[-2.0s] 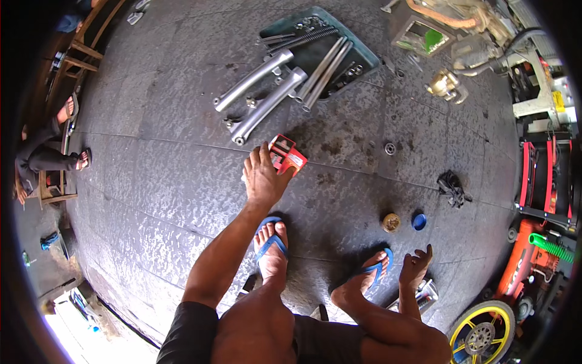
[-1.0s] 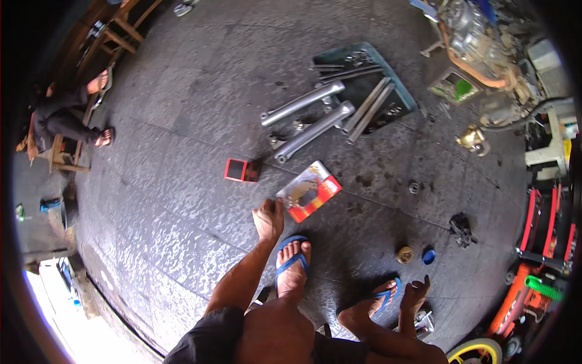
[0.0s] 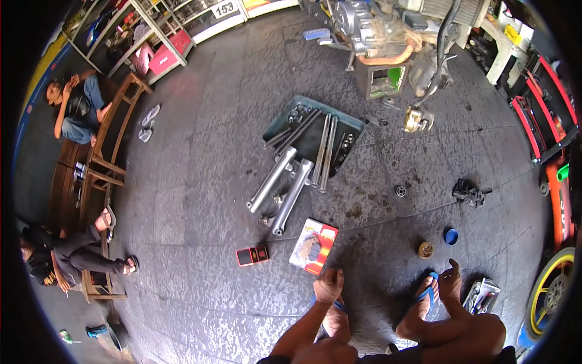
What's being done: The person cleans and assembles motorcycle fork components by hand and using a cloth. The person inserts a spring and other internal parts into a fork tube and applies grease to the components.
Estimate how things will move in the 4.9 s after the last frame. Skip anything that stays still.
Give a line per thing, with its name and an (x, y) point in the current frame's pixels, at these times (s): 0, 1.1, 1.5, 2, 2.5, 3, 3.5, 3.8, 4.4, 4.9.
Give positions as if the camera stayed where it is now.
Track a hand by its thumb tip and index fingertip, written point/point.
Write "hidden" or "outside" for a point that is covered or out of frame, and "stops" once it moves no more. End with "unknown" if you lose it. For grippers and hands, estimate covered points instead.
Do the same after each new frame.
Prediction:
left hand: (341, 268)/(337, 273) (260, 244)/(262, 247) (226, 197)/(225, 205) (245, 326)/(250, 331) (306, 361)/(305, 361) (303, 353)/(302, 353) (297, 344)/(300, 347) stops
right hand: (443, 272)/(451, 258) (396, 184)/(392, 168) (335, 133)/(333, 129) (308, 114)/(309, 114) (304, 112)/(309, 110) (291, 113)/(297, 112) (295, 109)/(301, 106) (293, 110)/(296, 107) (290, 116)/(297, 114) (292, 119)/(295, 117)

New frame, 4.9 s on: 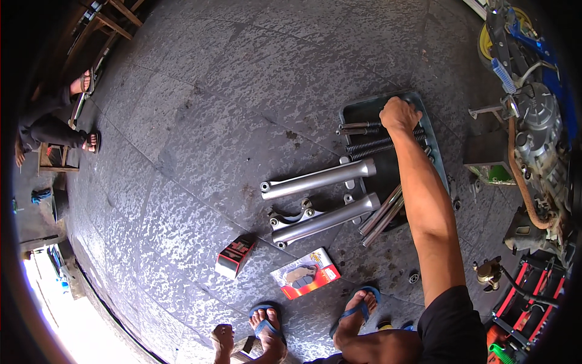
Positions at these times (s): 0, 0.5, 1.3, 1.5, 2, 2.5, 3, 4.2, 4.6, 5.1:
silver fork tube with caliper bracket: (326, 221) (326, 221) (326, 221) (326, 221) (326, 221) (312, 219) (335, 250) (373, 339) (379, 350) (379, 353)
small thin metal piece: hidden hidden hidden (404, 115) (315, 269) hidden hidden outside (378, 363) (382, 362)
left hand: (229, 324)/(231, 325) (230, 323)/(232, 324) (228, 321)/(230, 322) (228, 321)/(231, 324) (234, 305)/(235, 305) (348, 210)/(347, 177) (340, 268)/(332, 220) (369, 349)/(393, 339) (375, 363)/(396, 345) outside/(394, 345)
right hand: (387, 109)/(391, 107) (398, 105)/(396, 101) (401, 119)/(399, 115) (399, 110)/(398, 106) (314, 288)/(309, 285) (365, 301)/(365, 294) outside outside outside outside

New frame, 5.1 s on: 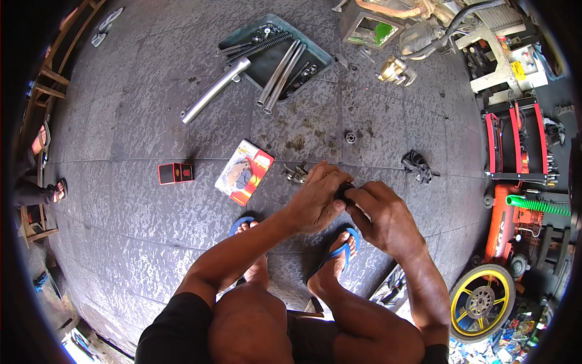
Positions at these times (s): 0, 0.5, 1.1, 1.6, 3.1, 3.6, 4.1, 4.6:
silver fork tube with caliper bracket: (338, 189) (339, 190) (336, 192) (337, 195) (343, 177) (325, 115) stops
left hand: (346, 206)/(349, 174) (342, 202)/(346, 174) (338, 193)/(344, 180) (337, 202)/(347, 182) (351, 195)/(351, 163) (322, 76)/(302, 81) (244, 72)/(229, 67) (217, 88)/(208, 74)
right hand: (353, 209)/(355, 196) (350, 203)/(355, 191) (341, 202)/(348, 193) (345, 200)/(349, 197) (361, 212)/(357, 205) (363, 214)/(359, 207) (351, 207)/(348, 204) (278, 198)/(279, 193)

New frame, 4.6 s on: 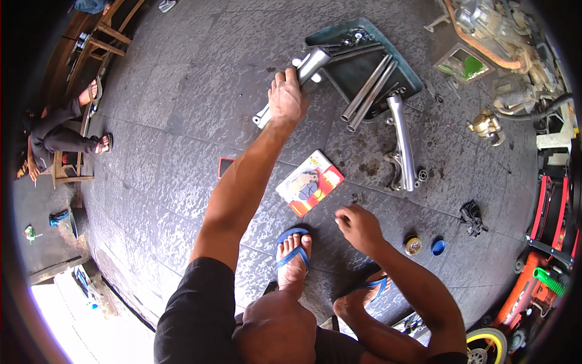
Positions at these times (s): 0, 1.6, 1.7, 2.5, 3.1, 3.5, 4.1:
plain silver fork tube: (293, 84) (399, 234) (400, 234) (405, 239) (402, 244) (401, 245) (395, 243)
left hand: (299, 87)/(292, 70) (397, 250)/(410, 216) (398, 251)/(411, 216) (403, 253)/(413, 222) (396, 247)/(409, 232) (392, 251)/(409, 232) (382, 252)/(404, 226)
right hand: (337, 219)/(340, 214) (409, 255)/(414, 247) (409, 255)/(414, 247) (413, 256)/(417, 247) (403, 254)/(406, 249) (401, 254)/(405, 250) (395, 245)/(402, 251)

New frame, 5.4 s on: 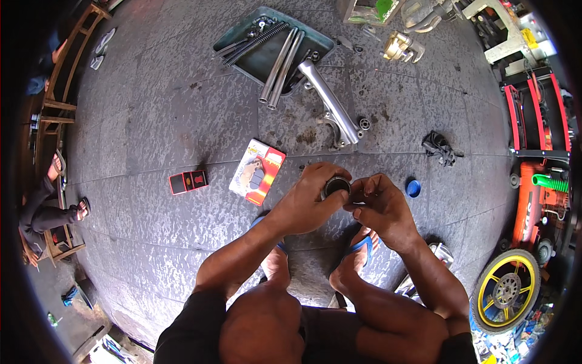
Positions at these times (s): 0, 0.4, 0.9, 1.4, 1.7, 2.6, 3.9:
plain silver fork tube: (334, 188) (338, 186) (313, 191) (299, 140) (282, 119) (238, 80) (225, 99)
left hand: (338, 198)/(344, 175) (342, 202)/(346, 165) (332, 145)/(316, 146) (318, 141)/(295, 126) (292, 123)/(276, 108) (235, 87)/(225, 72) (425, 242)/(420, 249)
right hand: (356, 210)/(366, 190) (364, 203)/(371, 184) (385, 188)/(389, 173) (385, 183)/(386, 174) (378, 199)/(376, 194) (358, 285)/(363, 278) (401, 274)/(409, 260)

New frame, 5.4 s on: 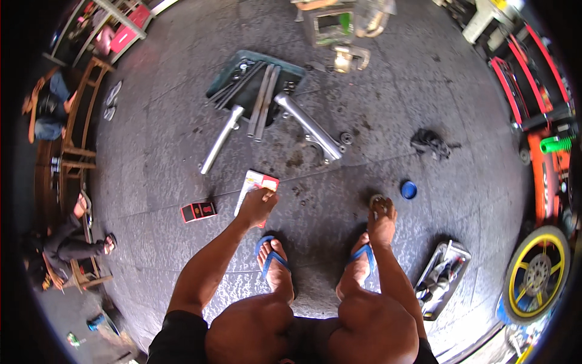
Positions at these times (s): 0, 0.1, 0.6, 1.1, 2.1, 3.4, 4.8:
silver fork tube with caliper bracket: (309, 126) (309, 126) (316, 128) (324, 154) (342, 194) (316, 199) (325, 199)
left hand: (279, 195)/(274, 195) (279, 175)/(274, 177) (309, 106)/(306, 119) (338, 165)/(318, 137) (347, 210)/(349, 183) (357, 209)/(349, 173) (360, 206)/(357, 176)
right hand: (370, 211)/(376, 201) (373, 210)/(377, 202) (376, 211)/(382, 200) (396, 204)/(398, 192) (364, 220)/(353, 193) (365, 211)/(347, 190) (373, 206)/(362, 187)

